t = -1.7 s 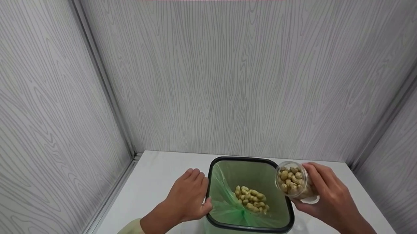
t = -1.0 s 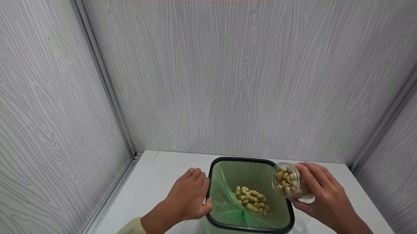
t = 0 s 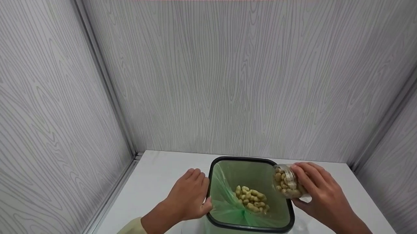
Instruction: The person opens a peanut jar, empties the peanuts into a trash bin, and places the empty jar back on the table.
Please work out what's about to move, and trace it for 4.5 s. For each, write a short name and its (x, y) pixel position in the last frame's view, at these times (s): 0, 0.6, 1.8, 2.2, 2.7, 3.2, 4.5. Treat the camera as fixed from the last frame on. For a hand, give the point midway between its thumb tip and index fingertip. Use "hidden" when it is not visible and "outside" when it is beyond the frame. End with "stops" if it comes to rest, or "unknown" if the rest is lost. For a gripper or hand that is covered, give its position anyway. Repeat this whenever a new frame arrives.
bunch of peanuts in shells: (287, 183) (287, 183) (286, 185) (282, 183) (265, 198) (261, 202) (256, 200)

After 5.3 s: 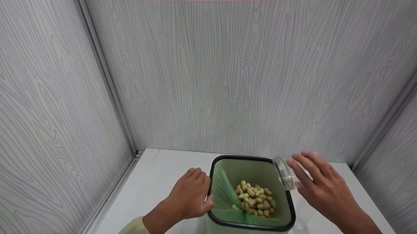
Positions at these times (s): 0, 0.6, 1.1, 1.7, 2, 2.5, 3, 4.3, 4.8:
clear plastic jar: (295, 172) (285, 176) (285, 175) (289, 174) (293, 173) (291, 172) (286, 176) (296, 175) (304, 174)
right hand: (293, 167) (282, 176) (282, 177) (287, 174) (293, 169) (288, 173) (284, 177) (295, 172) (307, 172)

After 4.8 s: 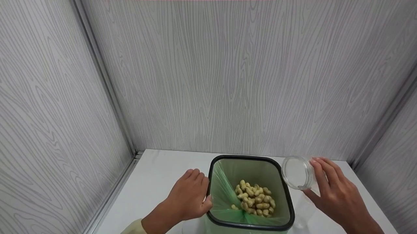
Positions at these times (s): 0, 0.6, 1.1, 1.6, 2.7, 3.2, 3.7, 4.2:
clear plastic jar: (302, 174) (312, 174) (318, 177) (325, 183) (339, 198) (342, 202) (341, 205) (340, 213)
right hand: (305, 171) (315, 172) (320, 177) (327, 182) (336, 196) (339, 200) (337, 205) (334, 210)

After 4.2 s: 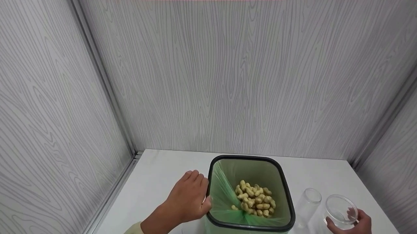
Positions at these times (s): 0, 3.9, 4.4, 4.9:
clear plastic jar: (341, 213) hidden hidden (334, 226)

